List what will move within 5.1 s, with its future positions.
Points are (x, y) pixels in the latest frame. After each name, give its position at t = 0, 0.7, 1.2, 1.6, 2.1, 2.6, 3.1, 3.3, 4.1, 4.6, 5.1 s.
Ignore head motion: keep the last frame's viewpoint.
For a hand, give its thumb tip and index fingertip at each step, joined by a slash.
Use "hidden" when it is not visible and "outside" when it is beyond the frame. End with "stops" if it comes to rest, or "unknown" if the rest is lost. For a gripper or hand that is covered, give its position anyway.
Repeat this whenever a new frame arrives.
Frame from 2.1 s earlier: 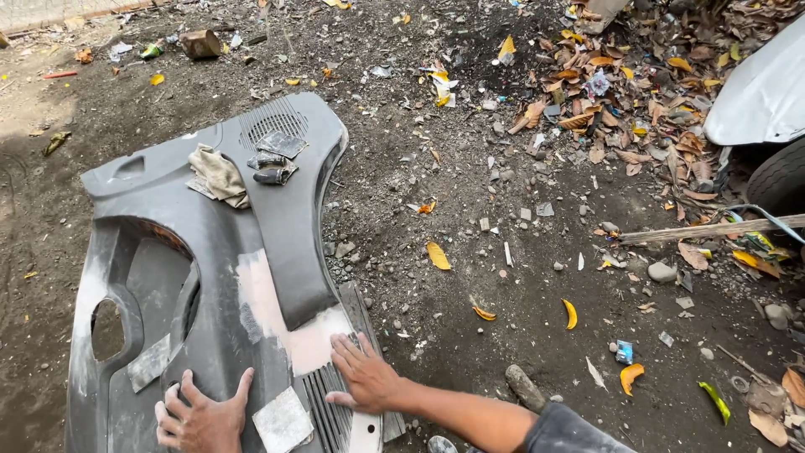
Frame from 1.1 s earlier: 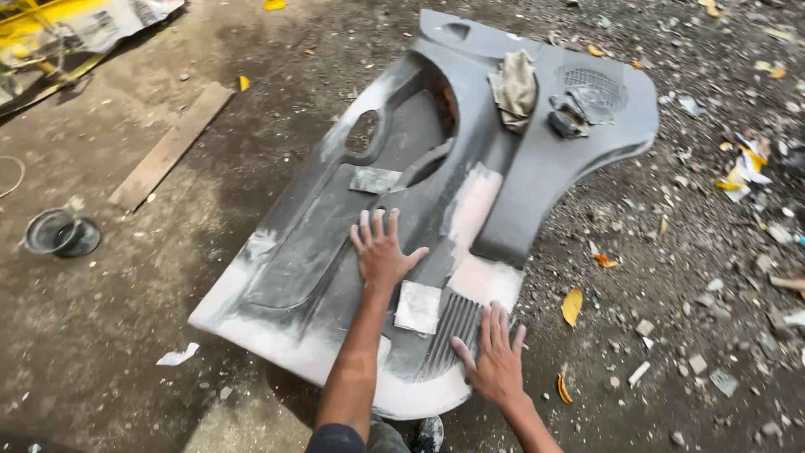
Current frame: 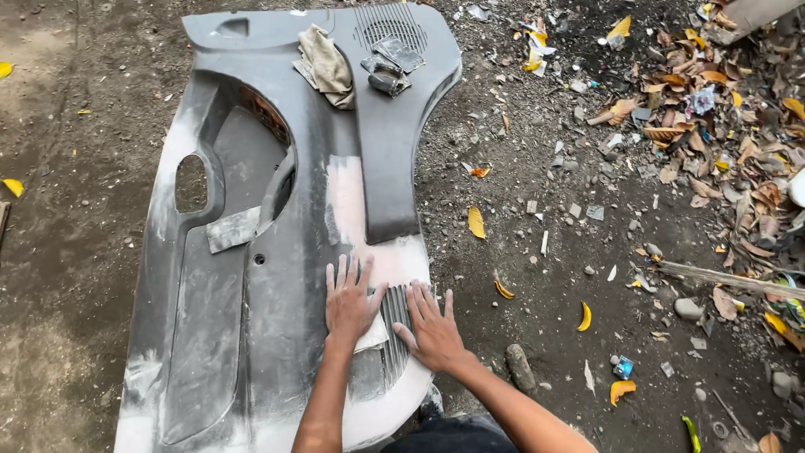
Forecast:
small folded gray sandpaper: hidden hidden hidden hidden hidden (423, 283) (428, 286) (428, 288) (431, 298) hidden hidden
left hand: (387, 286)/(370, 255) (367, 281)/(365, 257) (369, 281)/(368, 256) stops
right hand: (395, 324)/(412, 287) (379, 291)/(405, 266) (378, 297)/(404, 270) (383, 309)/(406, 277) (377, 292)/(397, 263) (388, 300)/(404, 268) (390, 296)/(414, 266) (389, 286)/(410, 257) (390, 311)/(418, 279) (389, 290)/(416, 261) (388, 284)/(419, 257)

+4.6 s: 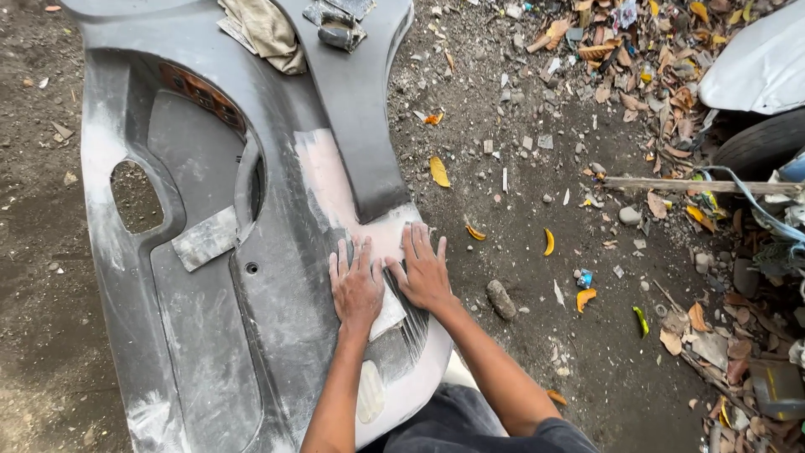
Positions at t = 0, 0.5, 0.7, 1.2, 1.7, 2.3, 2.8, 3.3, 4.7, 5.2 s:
small folded gray sandpaper: hidden hidden hidden hidden (428, 279) (427, 243) (430, 267) hidden hidden hidden
right hand: (391, 269)/(412, 234) (390, 263)/(414, 230) (390, 273)/(420, 241) (386, 268)/(415, 234) (400, 305)/(425, 268) (397, 281)/(421, 243) (404, 292)/(430, 255) (403, 278)/(429, 242) (407, 288)/(428, 251) (407, 270)/(428, 237)

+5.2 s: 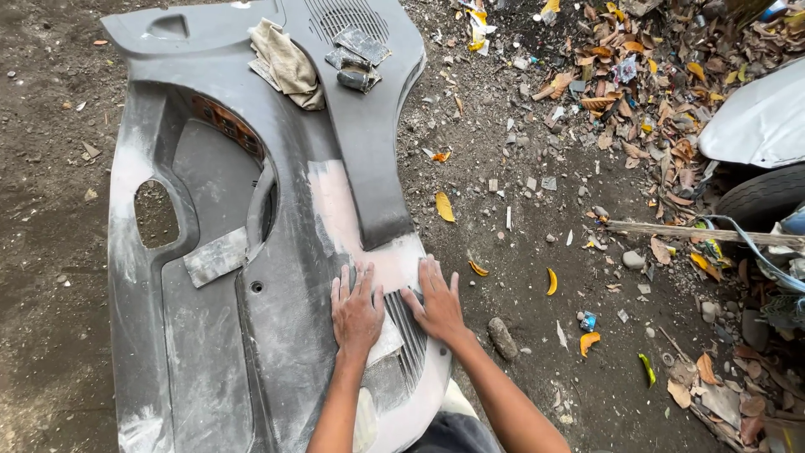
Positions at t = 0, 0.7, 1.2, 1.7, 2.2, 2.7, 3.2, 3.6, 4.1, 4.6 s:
right hand: (404, 295)/(426, 264) (406, 289)/(426, 259) (408, 310)/(427, 275) (403, 312)/(420, 278) (399, 298)/(416, 265) (401, 311)/(421, 277) (403, 296)/(417, 263) (404, 294)/(419, 261) (411, 312)/(430, 277) (401, 283)/(420, 250)

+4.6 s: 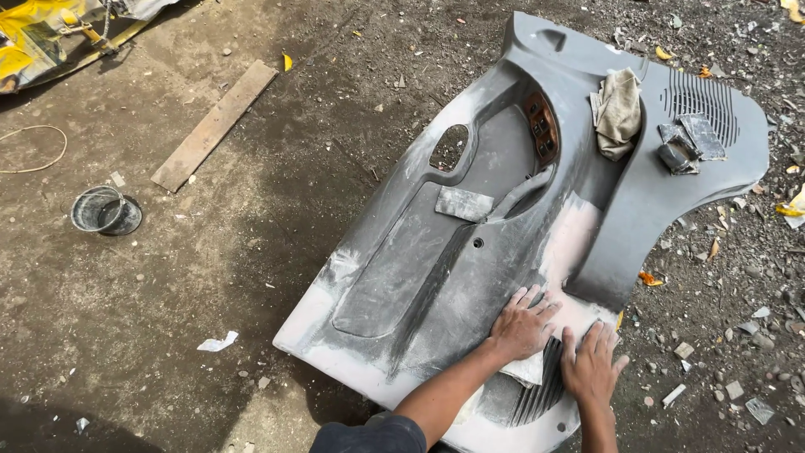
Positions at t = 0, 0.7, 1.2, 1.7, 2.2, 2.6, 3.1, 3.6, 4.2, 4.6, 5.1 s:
small folded gray sandpaper: hidden hidden (592, 351) (585, 370) (586, 370) (586, 371) (587, 372) (587, 379) (600, 345) (584, 361) outside
left hand: (557, 323)/(562, 298) (554, 324)/(559, 299) (552, 321)/(557, 296) (553, 321)/(559, 294) (552, 319)/(558, 293) (551, 320)/(557, 293) (550, 320)/(556, 293) (547, 324)/(554, 298) (544, 321)/(548, 294) (550, 327)/(546, 292) (680, 442)/(672, 382)
right hand: (567, 338)/(603, 329) (552, 343)/(589, 331) (551, 351)/(586, 336) (546, 358)/(586, 348) (551, 339)/(594, 330) (550, 341)/(591, 329) (551, 372)/(590, 353) (580, 377)/(598, 374) (591, 348)/(594, 352) (579, 351)/(592, 367) outside

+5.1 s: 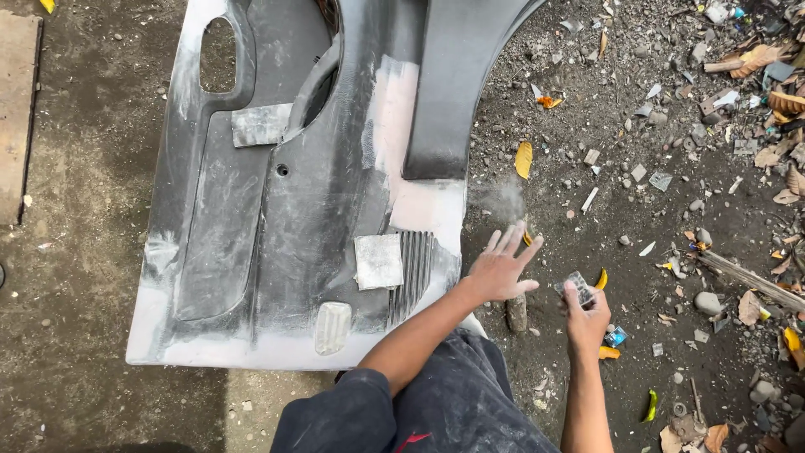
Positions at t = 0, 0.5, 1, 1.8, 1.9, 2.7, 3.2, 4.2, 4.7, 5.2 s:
small folded gray sandpaper: (575, 289) (552, 302) (456, 218) (455, 236) (448, 234) (439, 246) (464, 229) (436, 229) (454, 245) (445, 211)
left hand: (540, 275)/(531, 223) (519, 288)/(506, 233) (398, 227)/(377, 190) (410, 222)/(381, 182) (410, 220)/(380, 180) (410, 218)/(379, 179) (411, 214)/(380, 175) (403, 218)/(384, 184) (401, 215)/(380, 180) (398, 214)/(372, 181)
right hand: (568, 283)/(571, 290) (541, 298)/(543, 294) (442, 221)/(451, 221) (452, 230)/(453, 236) (443, 231)/(448, 223) (439, 241)/(447, 235) (467, 218)/(460, 223) (432, 221)/(447, 231) (437, 230)/(456, 236) (430, 215)/(444, 224)

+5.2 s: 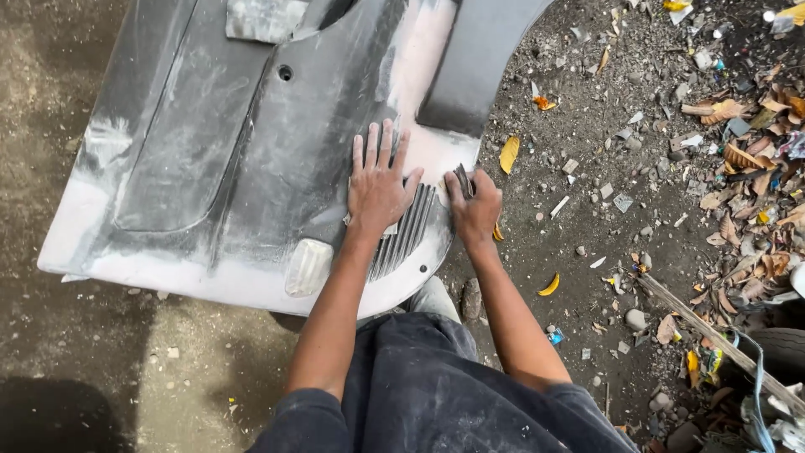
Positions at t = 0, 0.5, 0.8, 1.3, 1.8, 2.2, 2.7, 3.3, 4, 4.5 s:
small folded gray sandpaper: (463, 181) (480, 187) (490, 192) (455, 184) (449, 167) (450, 198) (450, 176) (443, 172) (440, 166) (438, 151)
left hand: (420, 172)/(402, 129) (418, 172)/(398, 130) (416, 173)/(397, 131) (417, 170)/(397, 129) (416, 169)/(396, 128) (415, 172)/(397, 131) (417, 173)/(402, 142) (314, 191)/(224, 160) (309, 191)/(219, 161) (307, 189)/(218, 159)
right hand: (447, 183)/(458, 195) (471, 181)/(470, 180) (496, 184)/(485, 175) (441, 185)/(452, 191) (438, 181)/(452, 190) (434, 178)/(444, 184) (439, 176)/(450, 184) (433, 172)/(445, 180) (430, 170)/(447, 181) (428, 155)/(438, 150)

